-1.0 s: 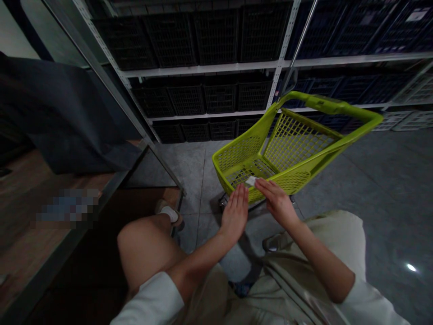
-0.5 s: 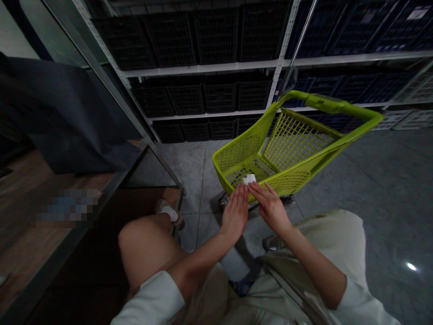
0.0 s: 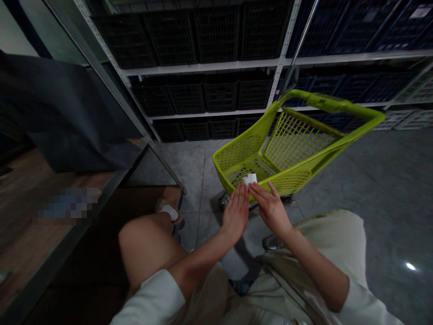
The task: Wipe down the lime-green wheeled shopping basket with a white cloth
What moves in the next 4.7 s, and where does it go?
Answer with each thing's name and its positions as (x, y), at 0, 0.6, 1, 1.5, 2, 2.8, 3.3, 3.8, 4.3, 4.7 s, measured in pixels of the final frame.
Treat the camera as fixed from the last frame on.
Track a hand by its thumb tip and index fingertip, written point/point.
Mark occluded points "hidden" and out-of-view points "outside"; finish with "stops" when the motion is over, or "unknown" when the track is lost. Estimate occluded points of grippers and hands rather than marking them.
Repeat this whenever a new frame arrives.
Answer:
white cloth: (250, 180) (255, 180) (250, 179) (252, 179) (260, 175) (265, 175) (260, 178) (257, 179) (254, 181) (250, 180)
right hand: (263, 202)/(246, 188) (272, 196)/(256, 183) (263, 201)/(246, 187) (266, 198)/(250, 183) (271, 195)/(256, 179) (281, 190)/(266, 176) (278, 193)/(262, 179) (275, 195)/(258, 180) (272, 197)/(255, 182) (266, 201)/(249, 186)

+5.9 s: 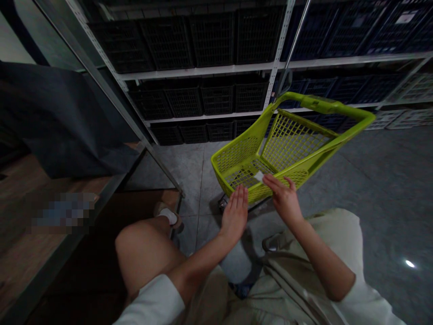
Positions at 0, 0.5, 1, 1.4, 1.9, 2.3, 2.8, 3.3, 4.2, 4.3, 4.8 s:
white cloth: (260, 177) (261, 176) (256, 178) (247, 181) (247, 181) (268, 172) (271, 170) (275, 169) (260, 177) (277, 169) (273, 171)
right hand: (276, 193)/(260, 178) (275, 192)/(262, 178) (274, 194)/(258, 180) (261, 205)/(244, 190) (260, 204)/(243, 189) (279, 191)/(266, 176) (281, 191)/(268, 175) (285, 187)/(273, 172) (278, 195)/(261, 179) (289, 186)/(275, 172) (287, 188)/(273, 174)

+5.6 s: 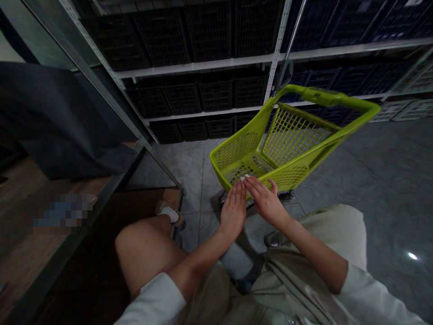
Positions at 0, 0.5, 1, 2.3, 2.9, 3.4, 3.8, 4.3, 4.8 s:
white cloth: (245, 179) (278, 167) (251, 179) (267, 177) (274, 173) (266, 177) (251, 181) stops
right hand: (254, 196)/(241, 182) (284, 179)/(274, 166) (262, 190)/(247, 182) (282, 191)/(266, 172) (287, 187)/(272, 168) (281, 191)/(264, 174) (264, 203)/(246, 187) (263, 202)/(247, 184) (266, 199)/(250, 181)

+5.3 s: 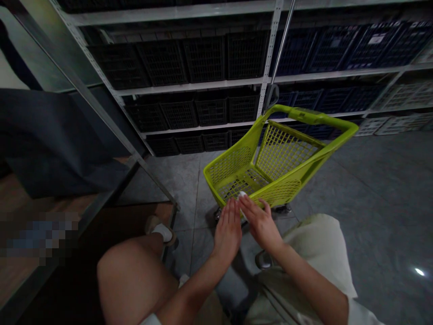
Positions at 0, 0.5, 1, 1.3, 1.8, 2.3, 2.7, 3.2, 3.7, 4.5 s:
white cloth: (242, 196) (242, 196) (243, 198) (271, 184) (269, 184) (270, 183) (262, 188) (264, 186) (272, 182) (240, 196)
right hand: (257, 217)/(239, 200) (257, 217)/(240, 199) (257, 217)/(240, 198) (279, 198)/(266, 182) (278, 199)/(266, 182) (278, 198)/(266, 182) (274, 203)/(259, 187) (274, 200)/(260, 185) (279, 199)/(267, 181) (255, 220)/(235, 203)

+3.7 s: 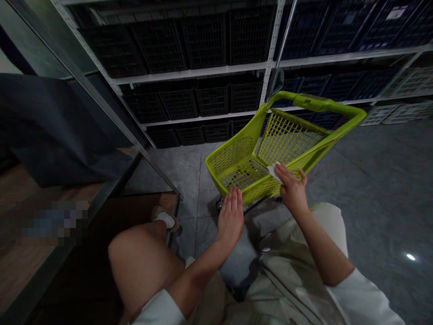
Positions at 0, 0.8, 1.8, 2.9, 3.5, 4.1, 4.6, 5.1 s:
white cloth: (274, 171) (242, 185) (241, 184) (232, 189) (252, 185) (259, 178) (254, 177) (254, 178)
lime-green wheeled shopping basket: (272, 152) (271, 152) (270, 152) (238, 173) (245, 170) stops
left hand: (238, 209)/(240, 190) (238, 210)/(240, 190) (237, 209)/(237, 191) (231, 201)/(229, 182) (244, 205)/(252, 194) (244, 207)/(252, 188) stops
right hand: (281, 187)/(269, 169) (257, 207)/(238, 191) (255, 208)/(237, 191) (247, 210)/(227, 198) (266, 201)/(250, 182) (275, 197)/(258, 179) (269, 198)/(250, 182) (269, 200)/(249, 184)

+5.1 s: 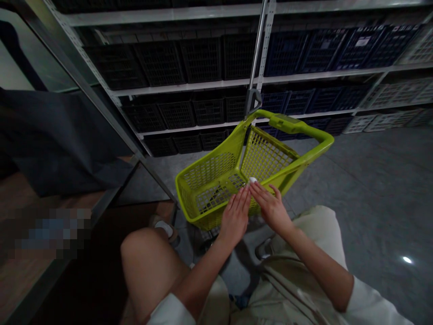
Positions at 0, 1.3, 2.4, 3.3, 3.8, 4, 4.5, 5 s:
white cloth: (252, 181) (290, 162) (255, 185) (288, 163) (284, 165) (252, 183) stops
right hand: (266, 202)/(248, 187) (294, 181)/(285, 162) (272, 200)/(256, 182) (293, 179)/(284, 162) (291, 182)/(281, 164) (265, 203)/(247, 188) stops

